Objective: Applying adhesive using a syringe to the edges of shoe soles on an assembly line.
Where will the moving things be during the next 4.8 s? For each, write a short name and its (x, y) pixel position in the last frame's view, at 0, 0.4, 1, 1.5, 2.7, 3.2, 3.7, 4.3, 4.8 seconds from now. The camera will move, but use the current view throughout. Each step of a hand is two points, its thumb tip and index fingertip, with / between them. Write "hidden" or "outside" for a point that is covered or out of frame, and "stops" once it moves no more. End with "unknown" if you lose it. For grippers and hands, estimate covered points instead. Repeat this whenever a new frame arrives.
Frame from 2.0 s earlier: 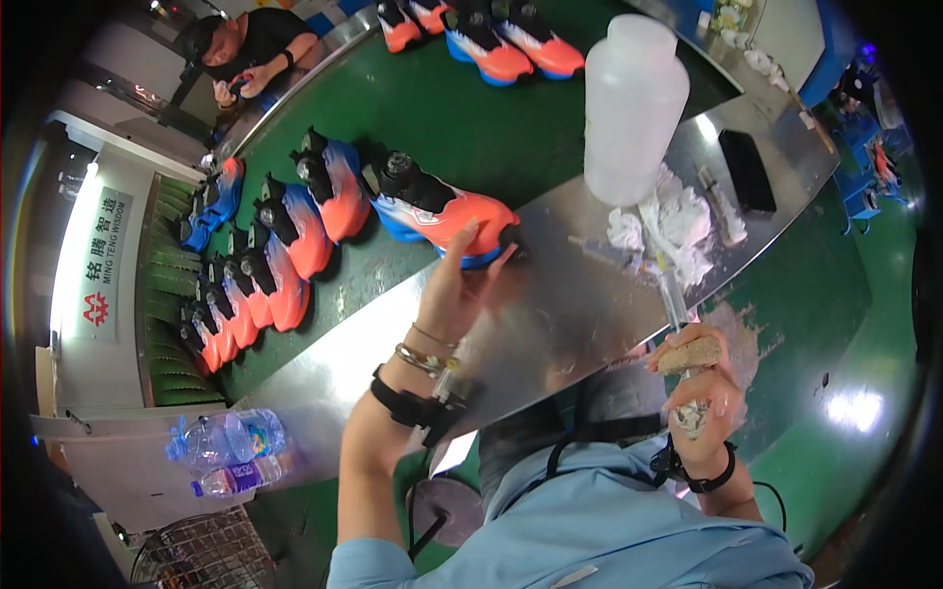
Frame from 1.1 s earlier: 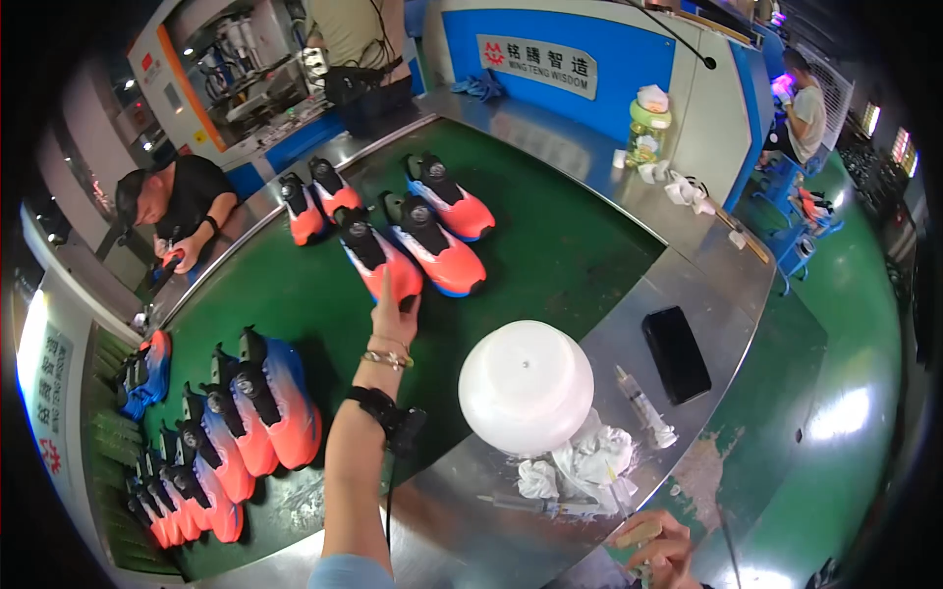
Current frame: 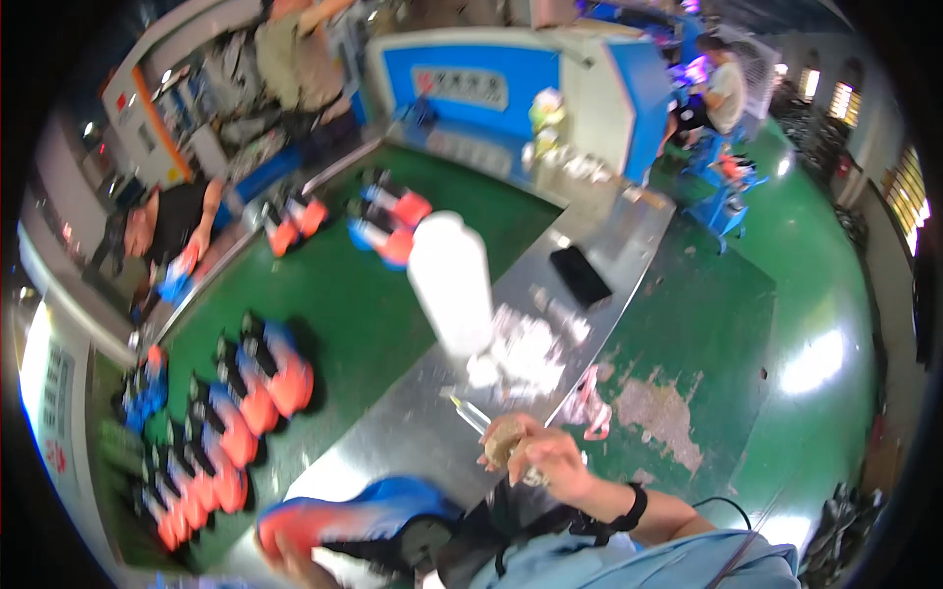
glue syringe with sponge pad and rag: (498, 437) (486, 501) (470, 482) (454, 467) (478, 481) (450, 471) (455, 489) (511, 481) (505, 470)
coral and blue sneaker: (361, 527) (311, 519) (302, 462) (340, 443) (353, 471) (364, 489) (394, 501) (397, 473) (396, 450)
left hand: (307, 454)/(295, 429) (384, 505)/(330, 458) (372, 509)/(326, 444) (320, 474)/(283, 429) (262, 422)/(250, 410) (291, 526)/(285, 519) (426, 565)/(426, 546) (458, 485)/(467, 450) (449, 444)/(452, 414)
right hand: (534, 451)/(518, 480) (604, 456)/(558, 543) (568, 455)/(525, 528) (510, 434)/(508, 502) (517, 466)/(522, 509) (481, 465)/(485, 504) (486, 465)/(486, 514) (555, 470)/(544, 524) (542, 487)/(526, 516)

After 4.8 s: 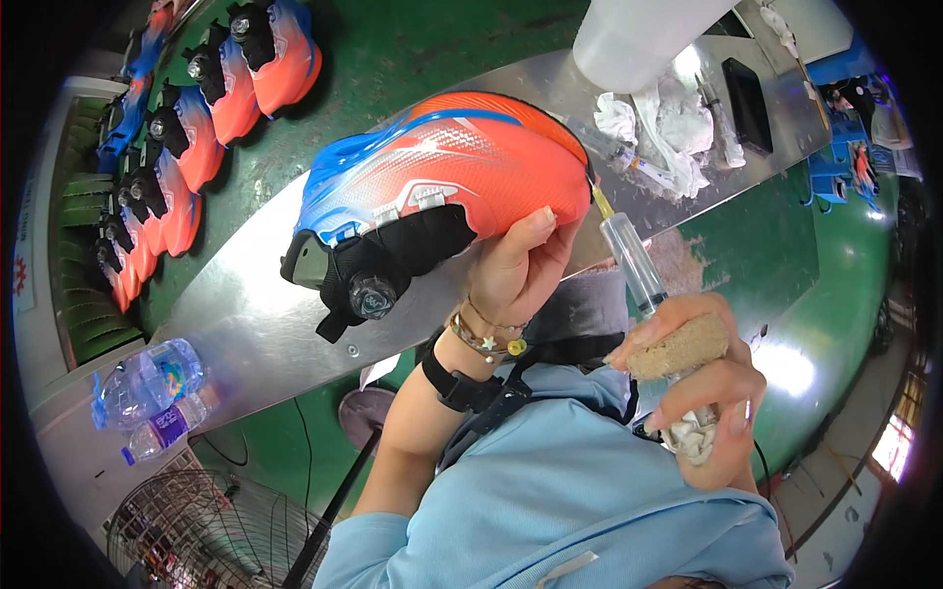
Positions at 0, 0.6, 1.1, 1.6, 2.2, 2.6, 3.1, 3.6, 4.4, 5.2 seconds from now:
glue syringe with sponge pad and rag: (660, 321) (622, 333) (643, 346) (647, 219) (691, 203) (696, 209) (682, 181) (709, 335) (663, 293) (577, 290)
coral and blue sneaker: (439, 191) (420, 147) (409, 163) (222, 336) (221, 323) stops
coral and blue sneaker: outside outside outside outside outside outside (377, 325) (393, 327) (420, 191) (388, 214)
left hand: (535, 211)/(545, 163) (508, 154)/(535, 150) (472, 190)/(508, 168) (242, 404)/(256, 386) outside outside (333, 424)/(333, 400) (402, 308)/(335, 169) (422, 245)/(388, 90) (265, 117)/(288, 93)
right hand: (731, 402)/(650, 416) (645, 421)/(611, 402) (636, 447)/(611, 423) (659, 278)/(627, 271) (719, 241)/(674, 247) (707, 241)/(679, 253) (686, 204)/(660, 220) (845, 438)/(712, 457) (838, 321)/(711, 414) (682, 276)/(619, 367)

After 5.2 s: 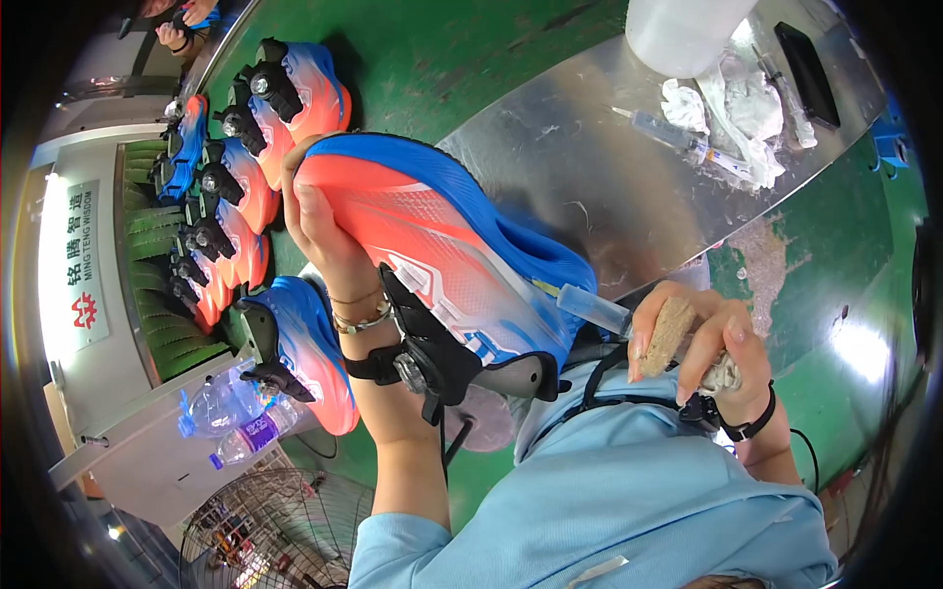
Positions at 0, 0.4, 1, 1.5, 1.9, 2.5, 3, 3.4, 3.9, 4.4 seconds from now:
glue syringe with sponge pad and rag: (645, 327) (672, 329) (623, 276) (625, 309) (708, 360) (772, 332) (742, 310) (774, 335) (873, 392) (830, 192)
coral and blue sneaker: (442, 258) (444, 258) (453, 270) (507, 291) (503, 277) (540, 213) (526, 156) (525, 134) (349, 70) (341, 80)
left hand: (296, 179)/(319, 141) (296, 186)/(308, 162) (358, 339)/(378, 329) (514, 398)/(510, 350) (560, 363)/(579, 293) (642, 245)/(631, 199) (626, 155)/(635, 139) (603, 146)/(622, 134) (358, 123)/(360, 112) outside
right hand: (757, 314)/(687, 405) (761, 316)/(701, 397) (686, 265)/(644, 340) (699, 284)/(650, 362) (810, 344)/(726, 442) (875, 395)/(763, 437) (798, 382)/(722, 380) (779, 421)/(742, 389) unknown

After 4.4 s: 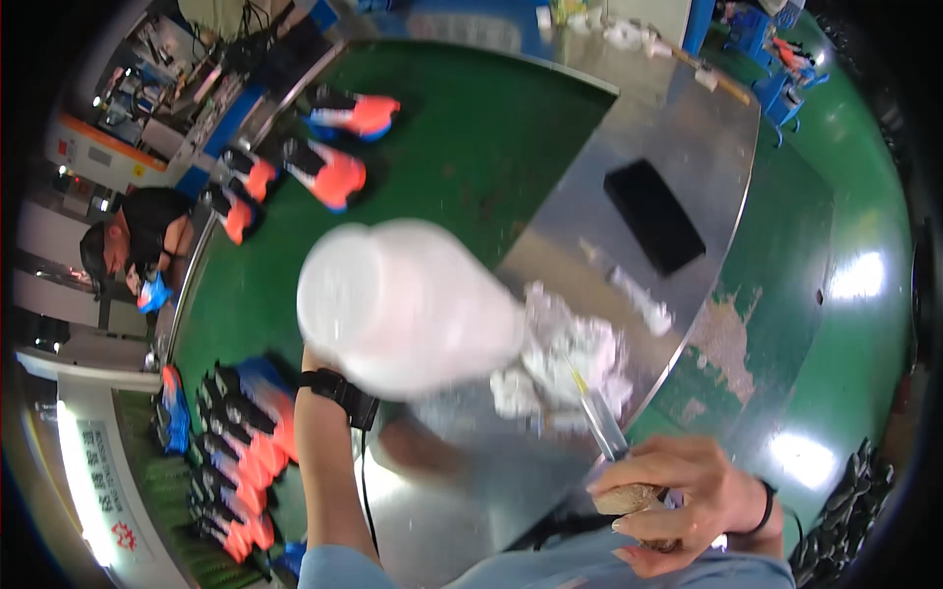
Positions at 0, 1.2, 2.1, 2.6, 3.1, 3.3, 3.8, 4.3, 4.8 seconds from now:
glue syringe with sponge pad and rag: (625, 474) (553, 526) outside outside (455, 576) (460, 571) (492, 553) (465, 546) (484, 560)
coral and blue sneaker: (324, 171) (401, 564) outside outside outside (348, 576) (371, 537) (399, 526) (437, 543)
left hand: (329, 252)/(360, 241) outside outside/(344, 580) outside/(300, 539) (301, 559)/(268, 518) (282, 539)/(248, 503) (274, 488)/(260, 468) (343, 565)/(350, 556) outside/(481, 555)
right hand: (616, 541)/(609, 527) (571, 550)/(546, 519) outside outside (511, 584)/outside (511, 564)/outside (534, 546)/(522, 580) (496, 536)/(496, 570) (523, 543)/(516, 582)

